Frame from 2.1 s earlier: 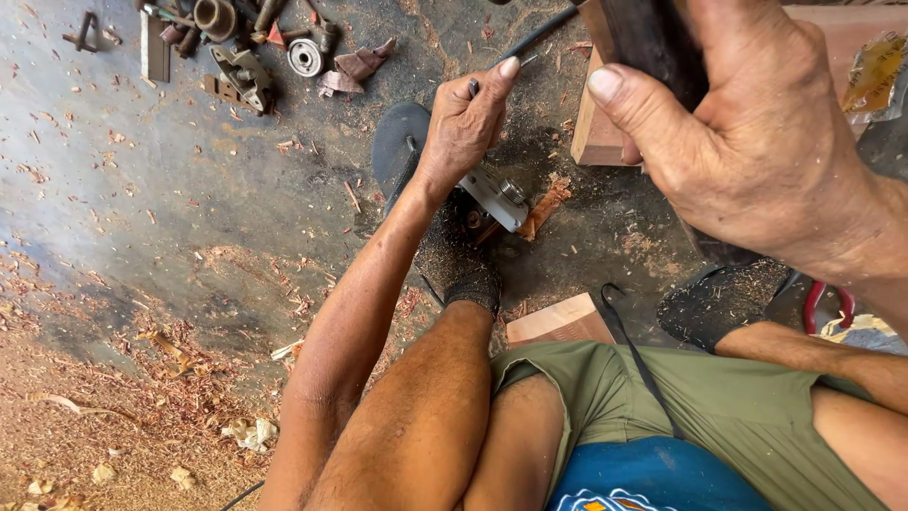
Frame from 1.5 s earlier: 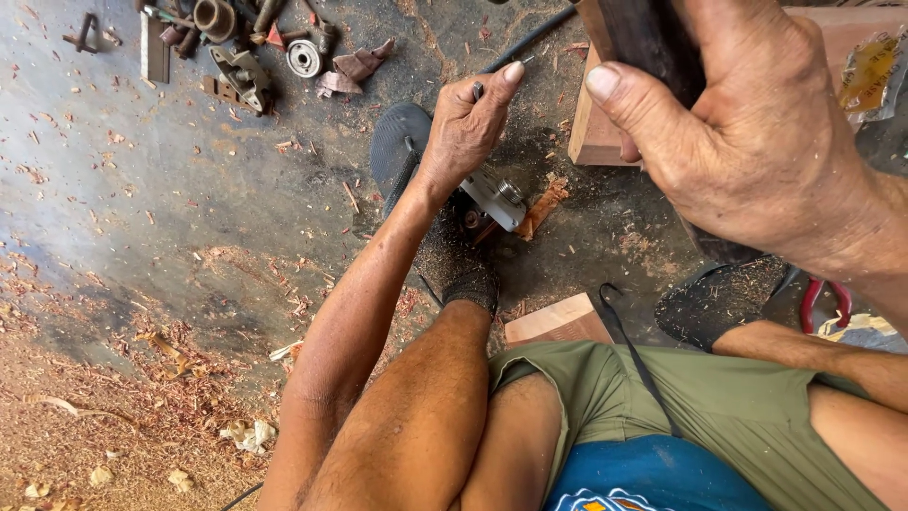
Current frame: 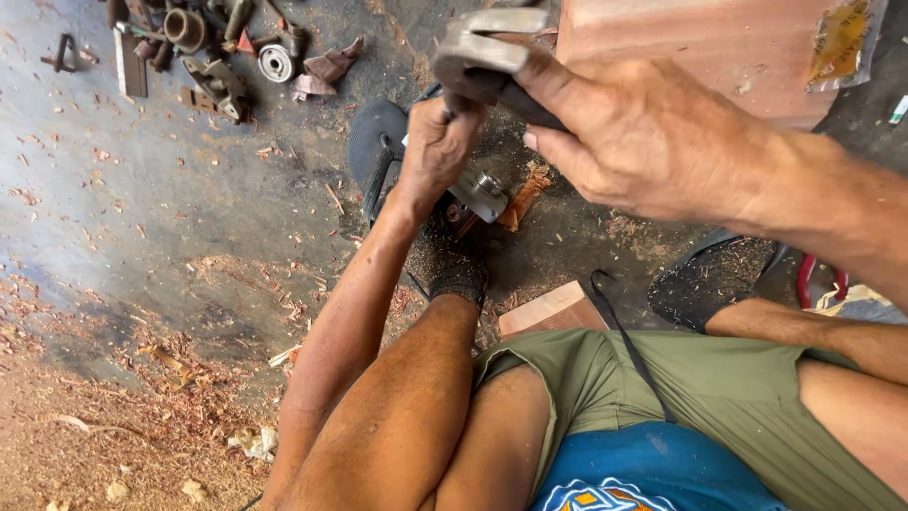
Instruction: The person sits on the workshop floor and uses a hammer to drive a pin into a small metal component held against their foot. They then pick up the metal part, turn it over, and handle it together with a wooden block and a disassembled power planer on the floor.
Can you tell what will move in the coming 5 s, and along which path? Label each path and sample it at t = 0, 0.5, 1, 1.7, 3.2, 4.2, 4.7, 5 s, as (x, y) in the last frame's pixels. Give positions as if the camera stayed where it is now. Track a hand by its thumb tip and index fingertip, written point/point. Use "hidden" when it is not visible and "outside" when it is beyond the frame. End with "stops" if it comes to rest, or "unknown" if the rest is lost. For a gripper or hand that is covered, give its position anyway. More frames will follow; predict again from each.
claw hammer: (522, 97) (553, 80) (564, 75) (570, 77) (584, 82) (578, 130) (587, 99) (566, 96)
thin metal pin punch: (448, 114) (450, 100) (439, 106) (440, 96) (442, 112) (405, 135) (406, 62) (435, 72)
left hand: (477, 98)/(478, 124) (483, 77)/(476, 124) (465, 84)/(461, 129) (470, 74)/(470, 120) (481, 91)/(459, 134) (432, 141)/(427, 128) (429, 38)/(436, 92) (465, 57)/(465, 98)
right hand: (538, 139)/(493, 48) (545, 124)/outside (556, 113)/outside (561, 114)/(562, 36) (579, 132)/(593, 21) (564, 167)/(555, 51) (570, 134)/(562, 13) (554, 130)/(540, 15)

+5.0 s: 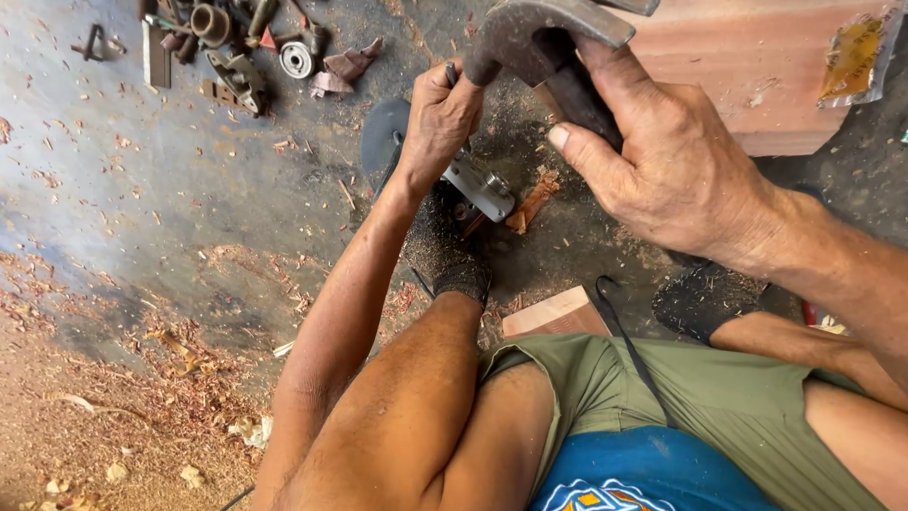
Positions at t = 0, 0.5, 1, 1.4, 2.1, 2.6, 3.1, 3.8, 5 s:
claw hammer: (577, 102) (575, 108) (561, 109) (560, 109) (554, 107) (556, 106) (558, 108) (543, 106) (594, 68)
thin metal pin punch: (451, 75) (444, 85) (448, 80) (443, 82) (439, 81) (444, 84) (436, 86) (439, 81) (416, 79)
left hand: (482, 62)/(479, 101) (481, 69)/(476, 112) (486, 64)/(487, 101) (480, 64)/(477, 107) (477, 66)/(474, 109) (484, 67)/(481, 109) (473, 67)/(481, 102) (475, 65)/(487, 93) (460, 55)/(448, 96)
right hand: (565, 134)/(557, 25) (564, 139)/(559, 35) (549, 138)/(541, 32) (552, 139)/(542, 29) (546, 136)/(541, 31) (548, 136)/(537, 22) (549, 137)/(539, 33) (539, 138)/(518, 17) (545, 71)/(558, 37)

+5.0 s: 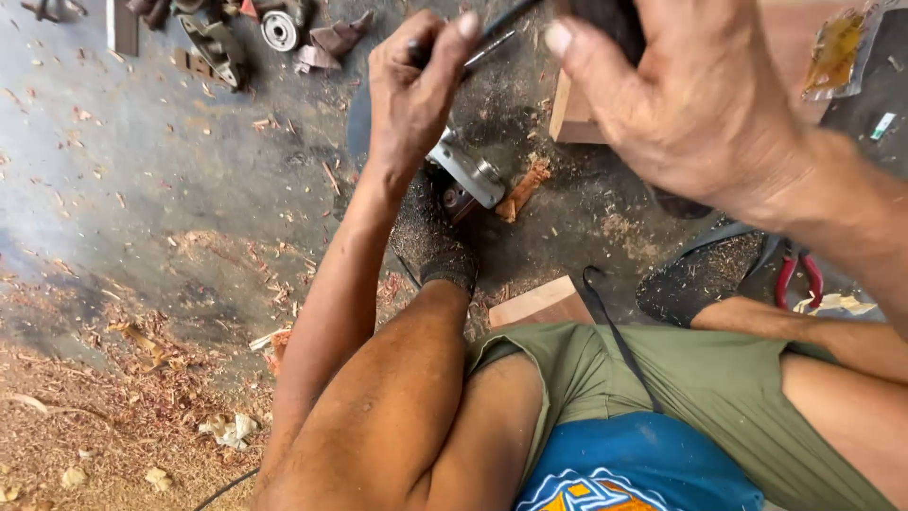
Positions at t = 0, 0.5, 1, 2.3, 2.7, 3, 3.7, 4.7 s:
claw hammer: (617, 31) (713, 133) (786, 227) stops
grey metal planer plate with rotor and cutter drum: (467, 176) (463, 212) (521, 255) outside (718, 505) outside (799, 510) outside
left hand: (462, 29)/(446, 73) (464, 187)/(425, 214) (461, 211)/(453, 228) (628, 355)/(546, 326) (487, 311)/(419, 219) (479, 304)/(428, 209) (472, 249)/(449, 180) (436, 246)/(422, 241)
right hand: (563, 36)/(578, 1) (686, 161)/(691, 90) (538, 189)/(531, 151) (642, 432)/(655, 314) (602, 366)/(608, 313) (649, 404)/(645, 298) (667, 391)/(647, 284) (649, 406)/(647, 272)

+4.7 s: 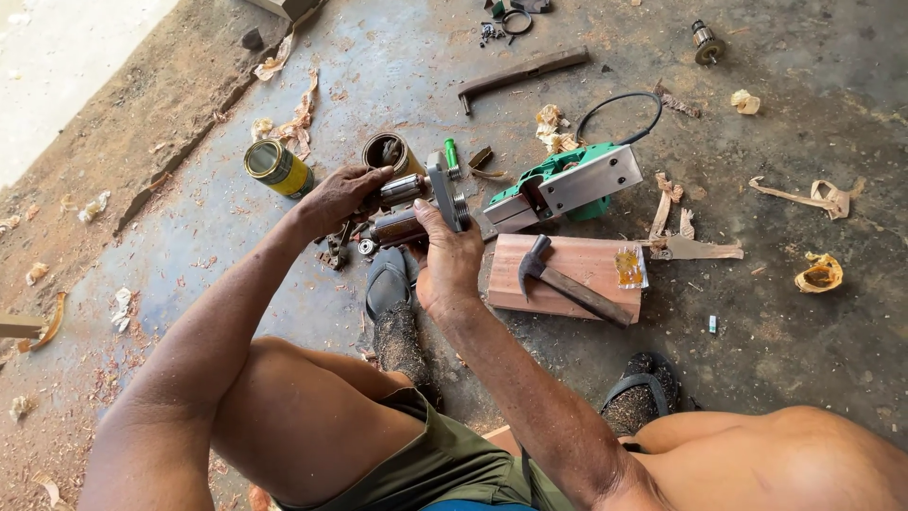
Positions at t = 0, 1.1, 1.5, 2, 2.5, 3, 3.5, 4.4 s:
grey metal planer plate with rotor and cutter drum: (433, 200) (442, 214) (447, 216) (467, 206) (479, 191) (553, 175) (650, 277) (641, 295)
left hand: (388, 171)/(388, 196) (367, 161)/(370, 147) (395, 192)/(392, 211) (418, 190)/(412, 198) (439, 208)/(438, 182) (505, 207)/(505, 155) (614, 302)/(630, 260) (636, 291)/(656, 261)
right hand: (424, 208)/(444, 205) (451, 232)/(454, 221) (455, 237)/(452, 226) (472, 226)/(470, 219) (481, 259)/(503, 183) (528, 276)/(599, 117) (654, 331)/(681, 228) (678, 351)/(662, 247)

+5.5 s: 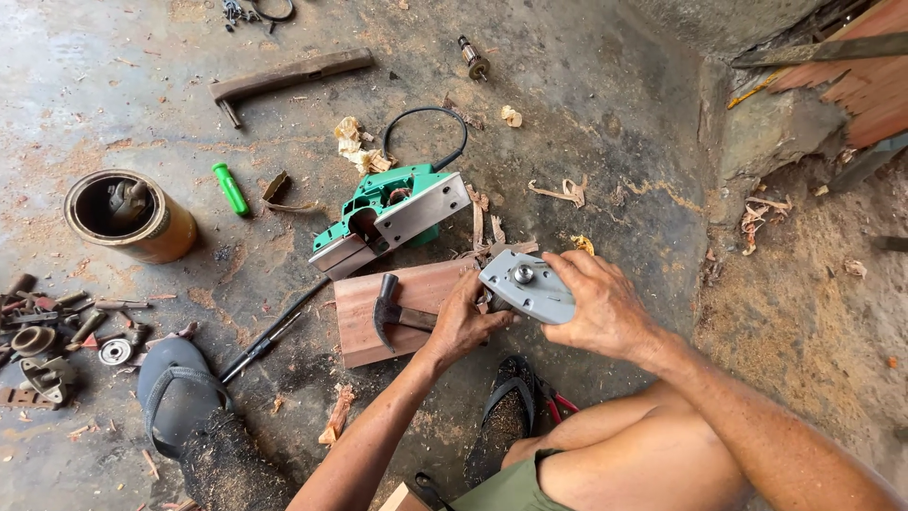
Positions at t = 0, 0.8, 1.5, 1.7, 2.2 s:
left hand: (517, 319)/(503, 272) (515, 317)/(512, 292) (510, 297)/(511, 290) (524, 317)/(514, 300) (500, 281)/(513, 297)
right hand: (553, 329)/(551, 253) (562, 322)/(558, 256) (565, 315)/(558, 263) stops

